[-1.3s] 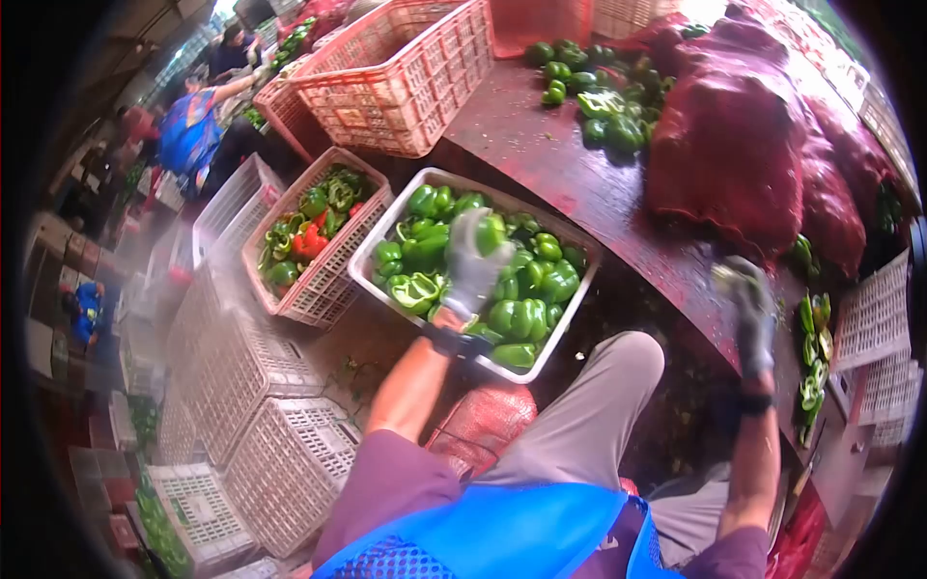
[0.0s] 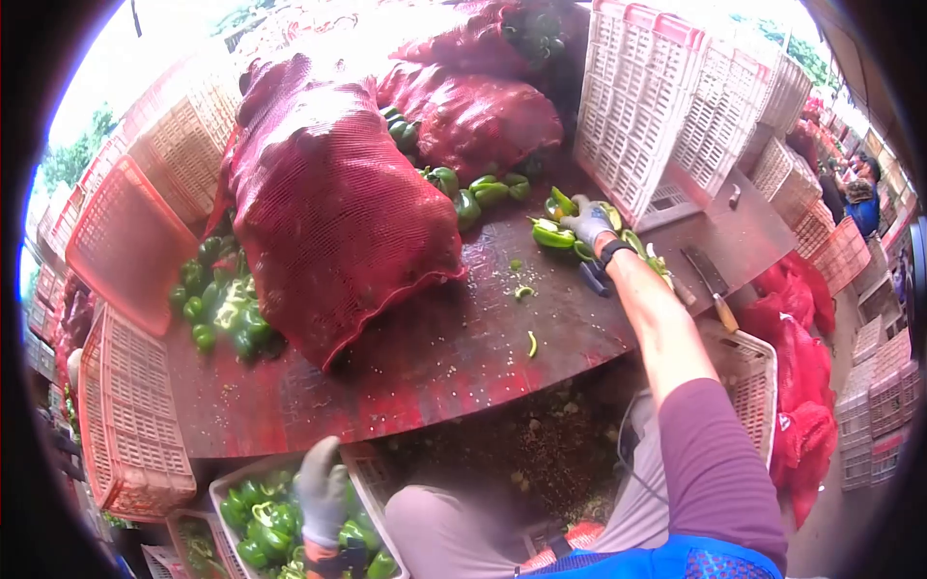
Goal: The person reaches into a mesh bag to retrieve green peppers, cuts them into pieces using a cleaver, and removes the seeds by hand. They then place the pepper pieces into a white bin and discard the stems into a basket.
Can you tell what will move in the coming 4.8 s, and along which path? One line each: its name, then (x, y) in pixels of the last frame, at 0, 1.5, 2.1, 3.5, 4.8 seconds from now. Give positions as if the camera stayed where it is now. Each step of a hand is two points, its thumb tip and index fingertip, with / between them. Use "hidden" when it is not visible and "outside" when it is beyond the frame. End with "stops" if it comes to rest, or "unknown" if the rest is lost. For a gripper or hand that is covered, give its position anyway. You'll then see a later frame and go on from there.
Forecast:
green pepper half: (562, 207) (516, 434) (591, 460) hidden hidden
left hand: (342, 466)/(333, 444) (524, 467)/(511, 450) (595, 498)/(590, 450) (286, 562)/(272, 547) (508, 415)/(502, 392)
right hand: (564, 220)/(573, 199) (518, 434)/(530, 377) (645, 443)/(621, 413) (715, 397)/(702, 386) (576, 234)/(574, 215)

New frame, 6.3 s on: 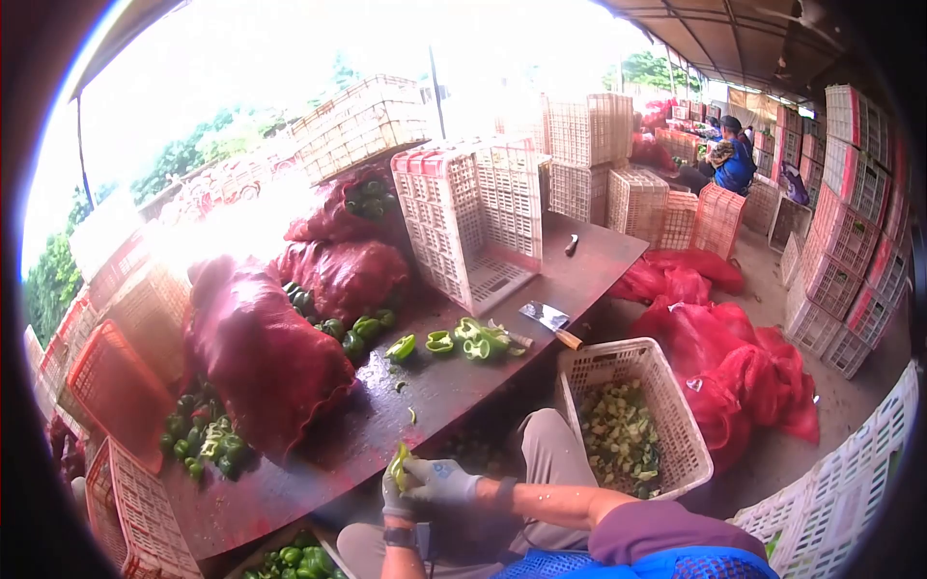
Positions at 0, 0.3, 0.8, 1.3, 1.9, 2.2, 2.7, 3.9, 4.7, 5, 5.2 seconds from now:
yellowish green pepper half: (400, 468) (387, 459) (375, 453) (391, 449) (404, 465) (400, 469) (382, 450) hidden hidden hidden hidden
green pepper half: hidden hidden hidden hidden hidden hidden hidden hidden (465, 334) (415, 370) (391, 387)
small green pepper piece: hidden hidden hidden hidden hidden hidden hidden hidden (445, 354) (387, 387) (366, 407)
left hand: (391, 460)/(408, 455) (378, 449)/(398, 447) (372, 449)/(387, 448) (373, 448)/(389, 447) (387, 456)/(403, 456) (386, 462)/(399, 462) (365, 451)/(370, 436) (266, 554)/(258, 541) (390, 441)/(397, 438) (387, 436)/(396, 435) (374, 430)/(380, 431)
right hand: (407, 492)/(406, 474) (396, 472)/(397, 462) (390, 463)/(390, 452) (404, 468)/(413, 459) (424, 472)/(410, 460) (415, 470)/(404, 456) (399, 426)/(393, 417) (524, 361)/(521, 350) (480, 347)/(480, 328) (427, 381)/(416, 371) (404, 400)/(394, 392)

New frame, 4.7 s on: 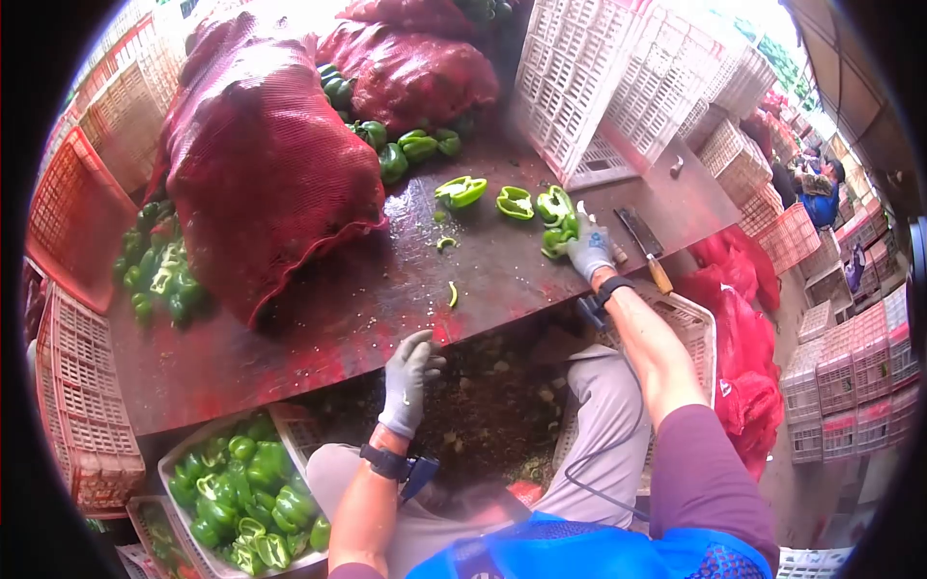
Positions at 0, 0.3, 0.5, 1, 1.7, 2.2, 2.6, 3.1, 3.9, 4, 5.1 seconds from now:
green pepper half: (556, 211) (481, 235) (439, 249) (415, 254) (400, 313) (401, 324) (359, 335) (382, 338) (381, 338) (383, 339) hidden
small green pepper piece: (555, 243) (468, 275) (421, 302) (400, 326) (400, 326) (400, 326) (400, 326) (380, 327) (367, 361) (362, 368) hidden
left hand: (423, 341)/(430, 332) (420, 331)/(425, 322) (401, 316)/(403, 308) (382, 301)/(388, 290) (405, 329)/(374, 300) (412, 335)/(402, 314) (351, 324)/(341, 316) (375, 321)/(373, 320) (381, 332)/(373, 316) (388, 333)/(380, 319) (227, 541)/(211, 538)
right hand: (570, 238)/(578, 213) (491, 256)/(483, 239) (452, 274)/(443, 258) (442, 264)/(434, 256) (408, 318)/(417, 301) (420, 331)/(424, 329) (470, 278)/(468, 275) (415, 310)/(414, 290) (413, 336)/(400, 325) (418, 334)/(403, 323) (673, 275)/(668, 261)

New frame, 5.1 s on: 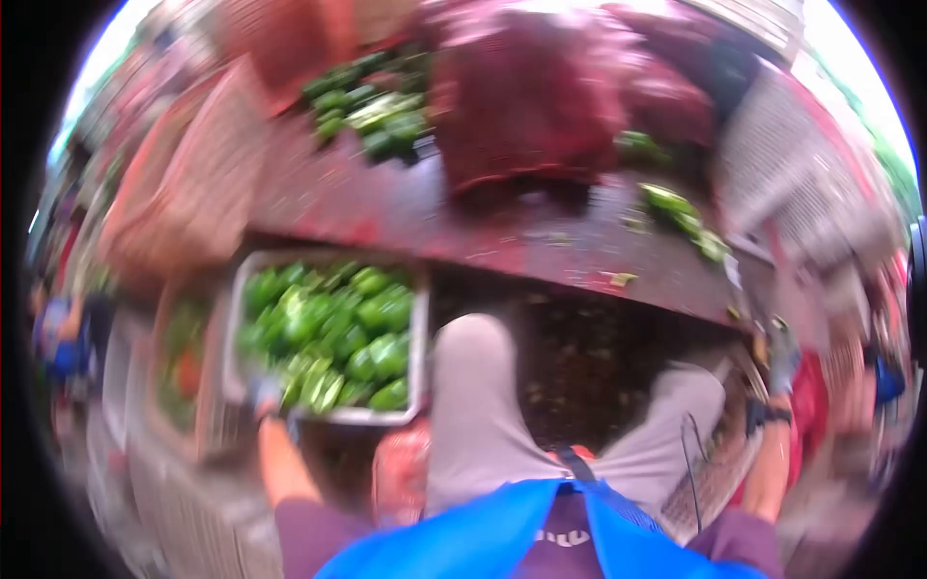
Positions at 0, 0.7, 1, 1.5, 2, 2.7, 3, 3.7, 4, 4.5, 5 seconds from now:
green pepper half: (711, 246) (713, 244) (706, 242) (616, 269) (595, 267) (604, 270) (595, 241) (351, 297) (216, 355) hidden hidden
green pepper half: (687, 217) (687, 217) (687, 217) (687, 217) (687, 217) (682, 218) (611, 229) (351, 278) hidden hidden hidden
left hand: (263, 359)/(247, 348) (449, 264)/(451, 235) (581, 287)/(585, 263) (610, 253)/(623, 255) (588, 242)/(600, 240) (596, 245)/(602, 244) (606, 236)/(596, 226) (335, 312)/(328, 292) (216, 359)/(198, 351) (252, 357)/(234, 345) (233, 352)/(220, 343)
right hand: (774, 341)/(775, 329) (712, 265)/(721, 250) (705, 246)/(706, 241) (623, 279)/(622, 266) (752, 324)/(752, 323) (688, 221)/(690, 219) (615, 250)/(619, 243) (418, 281)/(419, 289) (605, 233)/(600, 235) (786, 357)/(787, 361) (702, 257)/(709, 237)

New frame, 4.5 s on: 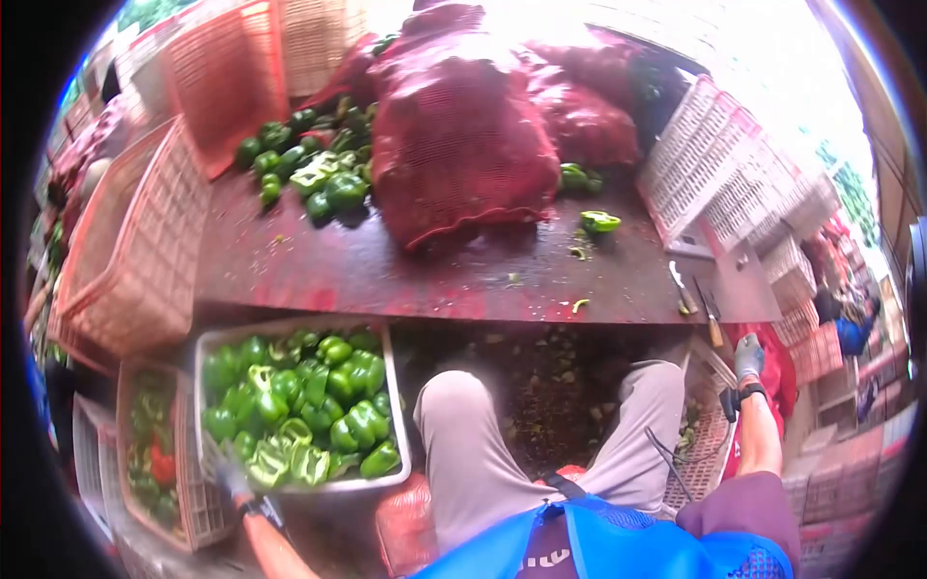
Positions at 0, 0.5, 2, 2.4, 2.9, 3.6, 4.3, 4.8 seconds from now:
green pepper half: (600, 221) (600, 221) (423, 281) (241, 368) hidden hidden hidden hidden
pale pepper core: hidden hidden hidden (635, 263) (745, 380) hidden hidden hidden
left hand: (226, 442)/(205, 432) (205, 439)/(189, 430) (448, 294)/(457, 280) (250, 386)/(218, 371) (240, 417)/(220, 398) (419, 246)/(421, 251) (483, 213)/(485, 220) (457, 205)/(450, 205)
right hand: (743, 338)/(745, 340) (648, 270)/(652, 251) (461, 288)/(462, 283) (649, 265)/(641, 253) (743, 376)/(746, 378) (535, 222)/(522, 233) (568, 167)/(560, 159) (489, 253)/(491, 233)

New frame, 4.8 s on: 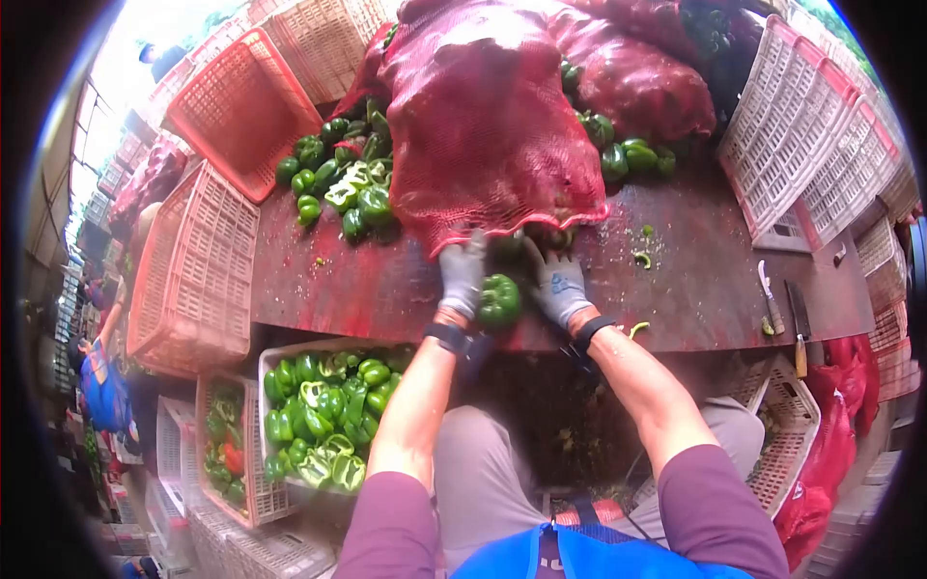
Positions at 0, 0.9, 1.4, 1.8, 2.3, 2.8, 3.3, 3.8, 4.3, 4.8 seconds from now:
cleaver with wooden handle: (800, 323) (800, 323) (795, 302) (806, 313) (806, 319) (689, 311) (684, 304) (691, 277) (705, 282) (657, 276)
green bell pepper: (497, 301) (466, 284) stops
green bell pepper: hidden (631, 298) (646, 295) (654, 289) (662, 286) (659, 283) (663, 282) (666, 286) stops
dark green bell pepper: hidden (545, 239) (545, 239) (545, 239) (545, 239) (545, 239) (545, 239) (545, 239) (593, 255) (604, 262)
left hand: (473, 225)/(471, 221) (624, 286)/(610, 282) (642, 282)/(629, 280) (645, 281)/(634, 274) (661, 291)/(642, 265) (659, 284)/(643, 264) (660, 281)/(645, 266) (619, 261)/(598, 242) (601, 277)/(586, 222) (613, 257)/(592, 240)
right hand: (528, 269)/(530, 245) (772, 322)/(783, 310) (797, 310)/(805, 294) (804, 327)/(805, 320) (798, 329)/(805, 321) (699, 346)/(699, 330) (691, 338)/(696, 326) (696, 306)/(694, 297) (707, 312)/(709, 306) (660, 316)/(660, 305)

